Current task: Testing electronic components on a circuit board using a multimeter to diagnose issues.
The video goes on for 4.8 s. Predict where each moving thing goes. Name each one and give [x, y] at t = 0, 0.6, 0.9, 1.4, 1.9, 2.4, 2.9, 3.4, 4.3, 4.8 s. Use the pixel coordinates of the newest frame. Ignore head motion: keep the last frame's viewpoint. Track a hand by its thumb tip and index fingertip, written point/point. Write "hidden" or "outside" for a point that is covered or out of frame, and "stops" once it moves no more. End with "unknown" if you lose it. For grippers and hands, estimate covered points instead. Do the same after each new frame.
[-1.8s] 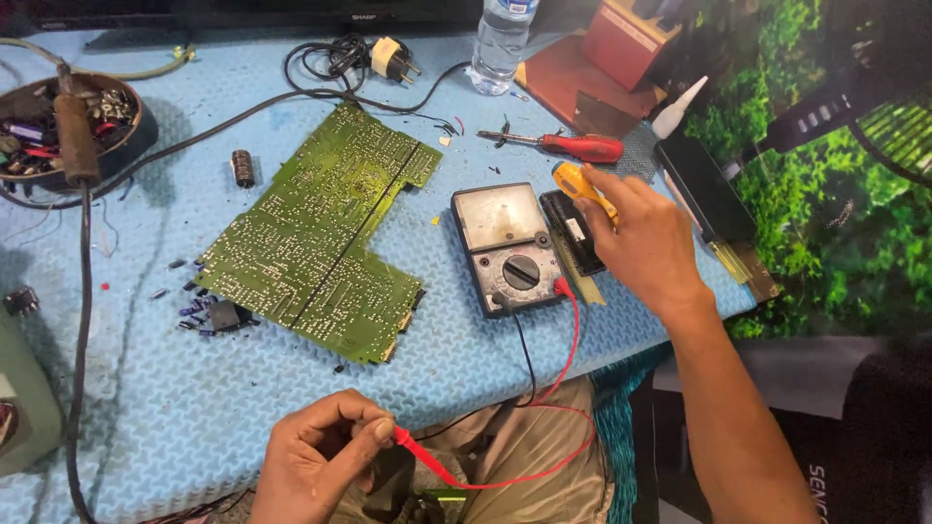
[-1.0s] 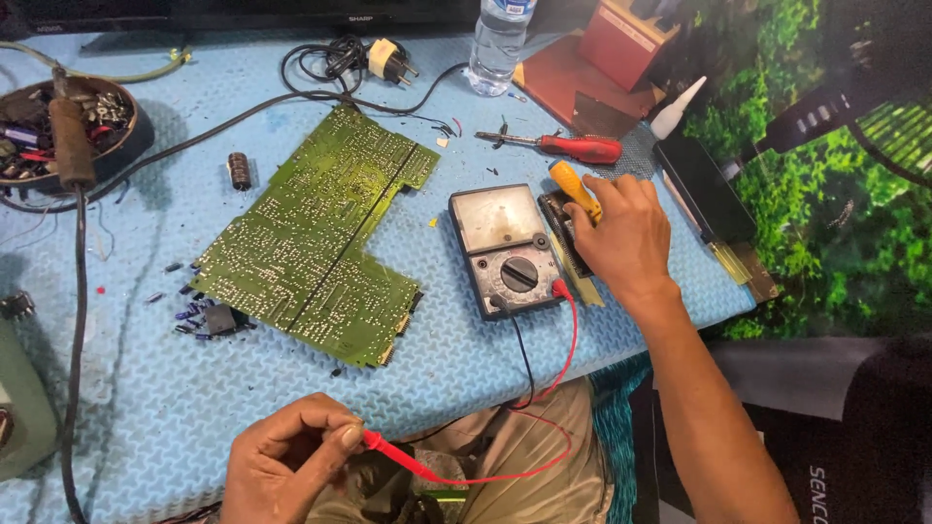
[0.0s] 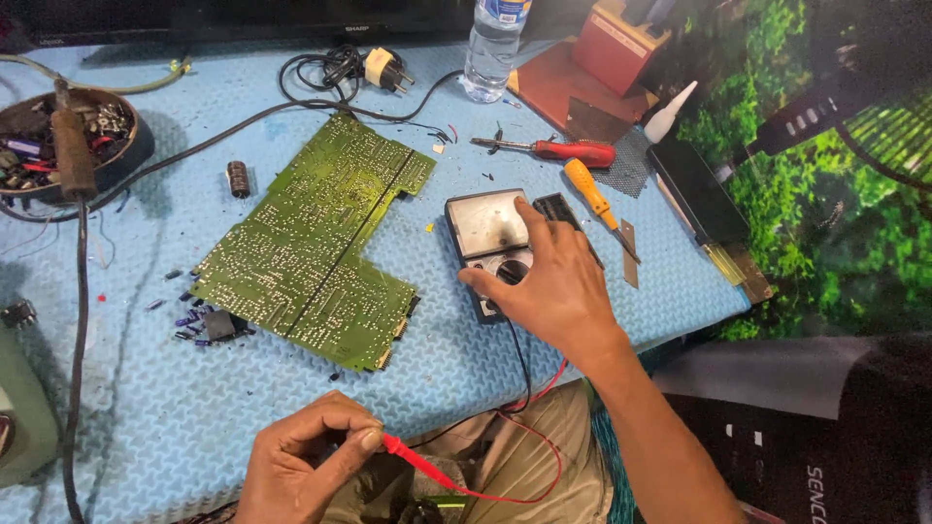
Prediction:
yellow-handled screwdriver: [591, 194] [585, 183] [556, 191] [544, 196] [566, 201] [545, 185] hidden hidden [458, 232] [458, 232]
analog multimeter: [497, 250] [497, 250] [497, 250] [503, 255] [508, 257] [510, 272] [512, 268] [510, 253] stops
red test probe with lead: [417, 461] [442, 483] [493, 435] [536, 344] [530, 343] [525, 343] [528, 333] [527, 320] [382, 424] [413, 386]
black test lead: [422, 442] [435, 438] [437, 446] [479, 367] [479, 366] [478, 369] [477, 364] [480, 347] [365, 412] [339, 427]
left hand: [377, 435]/[379, 440] [409, 439]/[418, 447] [463, 392]/[464, 394] [502, 309]/[502, 306] [494, 311]/[491, 308] [488, 309]/[485, 309] [493, 297]/[491, 294] [493, 284]/[492, 282] [361, 420]/[361, 418] [338, 388]/[344, 383]
right hand: [469, 270]/[522, 197] [595, 201]/[598, 177] [570, 209]/[564, 202] [552, 215]/[550, 212] [570, 212]/[562, 206] [563, 220]/[555, 211] [523, 215]/[548, 241] [526, 200]/[540, 177] [388, 433]/[393, 419] [432, 399]/[415, 412]

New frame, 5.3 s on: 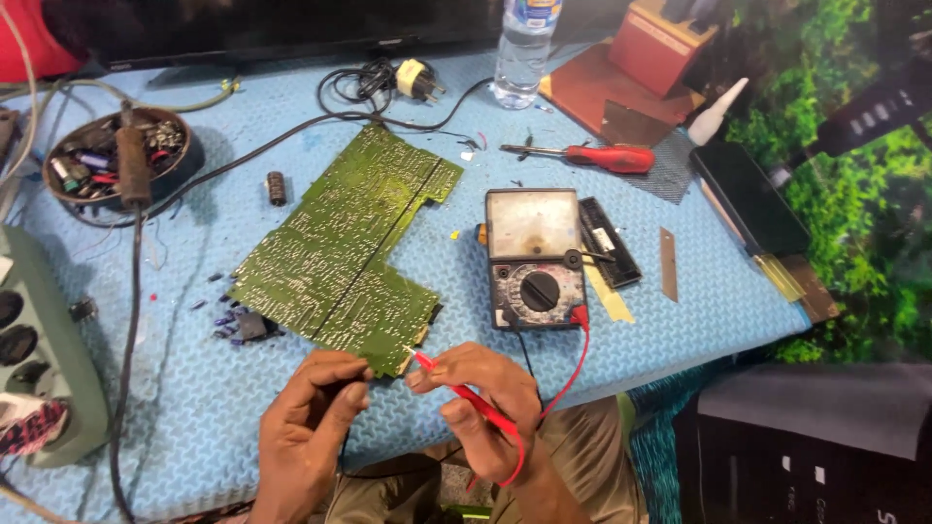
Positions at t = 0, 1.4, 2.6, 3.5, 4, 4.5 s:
red test probe with lead: [463, 392] [419, 406] [413, 400] [437, 372] [447, 373] [446, 373]
black test lead: [345, 434] [352, 425] [373, 425] [396, 409] [404, 406] [406, 405]
left hand: [357, 388]/[366, 372] [362, 392]/[354, 378] [385, 425]/[368, 394] [306, 427]/[294, 420] [162, 435]/[183, 452] [169, 432]/[188, 446]
right hand: [449, 412]/[432, 382] [392, 406]/[392, 391] [392, 419]/[390, 414] [419, 387]/[416, 375] [421, 384]/[423, 366] [423, 385]/[422, 367]

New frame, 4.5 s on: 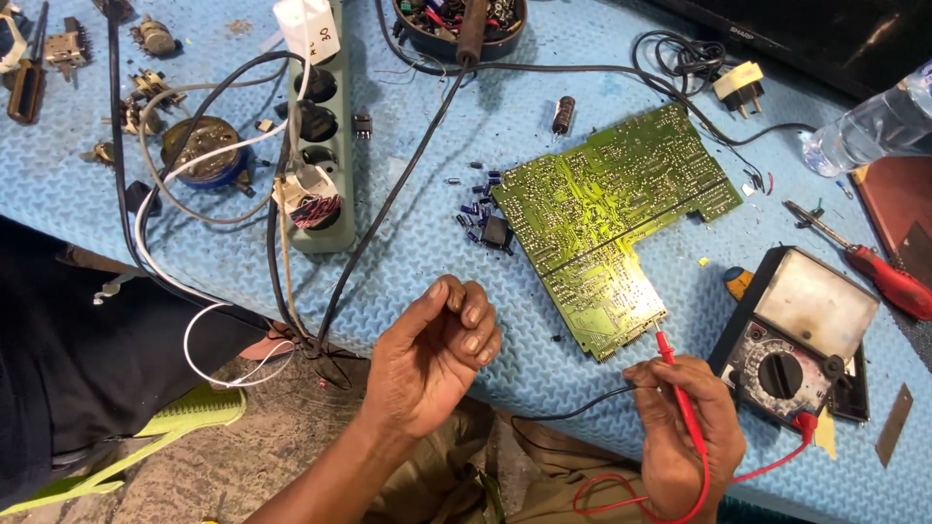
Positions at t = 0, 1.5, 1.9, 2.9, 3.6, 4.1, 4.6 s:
red test probe with lead: [681, 394] [681, 395] [689, 372] [677, 345] stops
black test lead: [612, 393] [617, 396] [545, 330] [527, 293] [534, 282] stops
left hand: [445, 289]/[452, 312] [594, 415]/[615, 398] [563, 319]/[568, 308] [543, 285]/[547, 275] [548, 270]/[554, 263] stops
right hand: [641, 387]/[655, 372] [640, 390]/[653, 380] [648, 359]/[671, 330] [661, 334]/[656, 312] [661, 332]/[654, 312] [657, 333]/[654, 317] [654, 336]/[653, 318]

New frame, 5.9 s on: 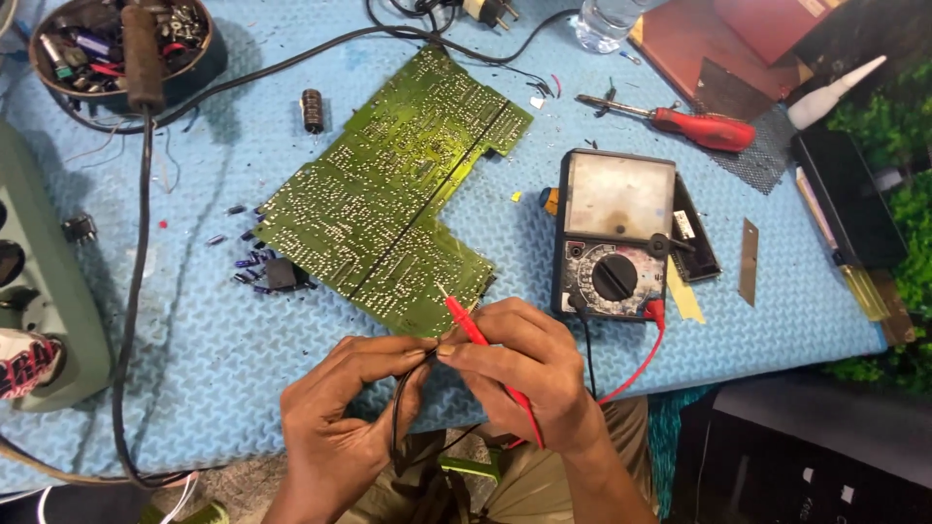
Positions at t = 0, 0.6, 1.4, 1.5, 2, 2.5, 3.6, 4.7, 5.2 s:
red test probe with lead: [478, 339] [514, 305] [505, 309] [505, 310] [502, 311] [500, 311] [516, 308] [466, 326] [464, 325]
black test lead: [406, 376] [311, 328] stops
left hand: [422, 370]/[423, 361] [322, 311]/[319, 309] [327, 309]/[323, 301] [325, 309]/[324, 301] [324, 309]/[324, 306] stops
right hand: [446, 354]/[446, 353] [476, 304]/[476, 297] [468, 309]/[469, 304] [468, 310]/[469, 303] [466, 310]/[466, 304] [464, 312]/[464, 306] [490, 299]/[478, 280] [444, 315]/[438, 308] [441, 317]/[436, 310]

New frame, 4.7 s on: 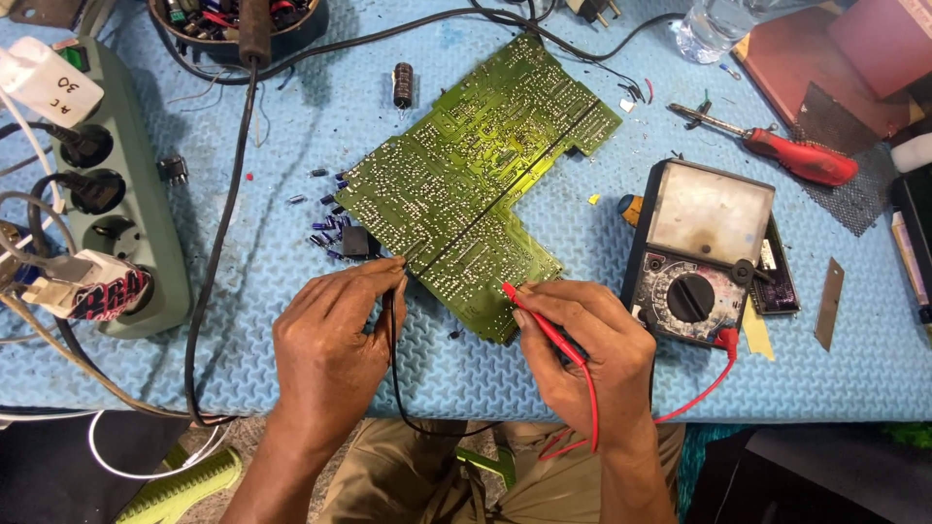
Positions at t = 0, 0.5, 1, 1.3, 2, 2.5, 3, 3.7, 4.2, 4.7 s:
right hand: [521, 308]/[518, 301] [516, 309]/[515, 301] [520, 307]/[517, 299] [520, 307]/[519, 300] [538, 300]/[535, 292] [528, 298]/[527, 287] [528, 299]/[527, 288] [527, 300]/[526, 292] [533, 296]/[532, 285] [530, 296]/[527, 283]

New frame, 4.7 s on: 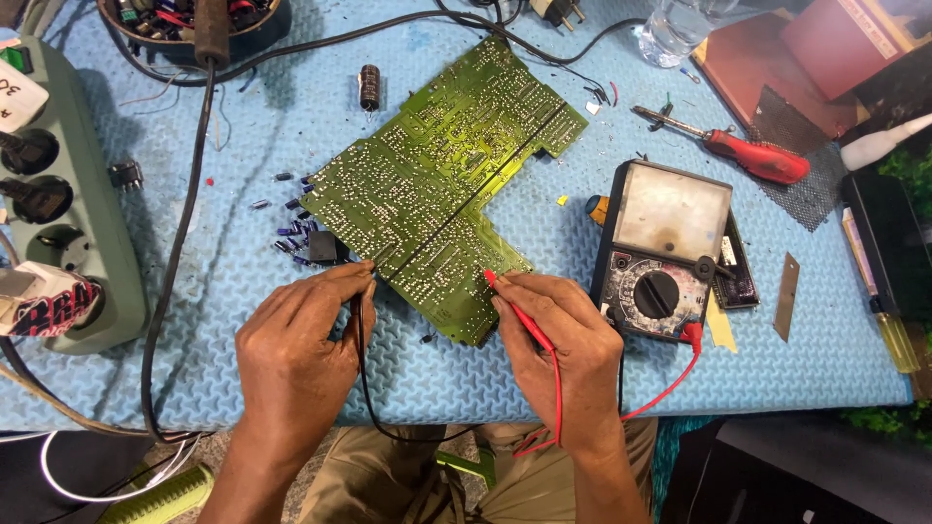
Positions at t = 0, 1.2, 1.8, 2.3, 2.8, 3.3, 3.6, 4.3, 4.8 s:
red test probe with lead: [521, 313] [513, 313] [512, 313] [518, 312] [532, 312] [532, 321] [528, 325] [515, 324] [501, 343]
black test lead: [358, 301] [353, 305] [354, 305] [357, 302] [351, 308] [388, 367] [385, 378] [376, 369] [391, 396]
left hand: [364, 287]/[370, 284] [360, 288]/[364, 288] [360, 290]/[365, 287] [363, 286]/[368, 283] [369, 288]/[368, 282] [410, 359]/[407, 355] [405, 361]/[403, 360] [395, 357]/[392, 352] [417, 388]/[419, 381]
right hand: [497, 298]/[494, 284] [489, 300]/[487, 288] [489, 300]/[486, 290] [496, 298]/[493, 286] [509, 305]/[503, 283] [492, 323]/[490, 302] [486, 327]/[484, 307] [461, 335]/[470, 311] [463, 360]/[461, 344]

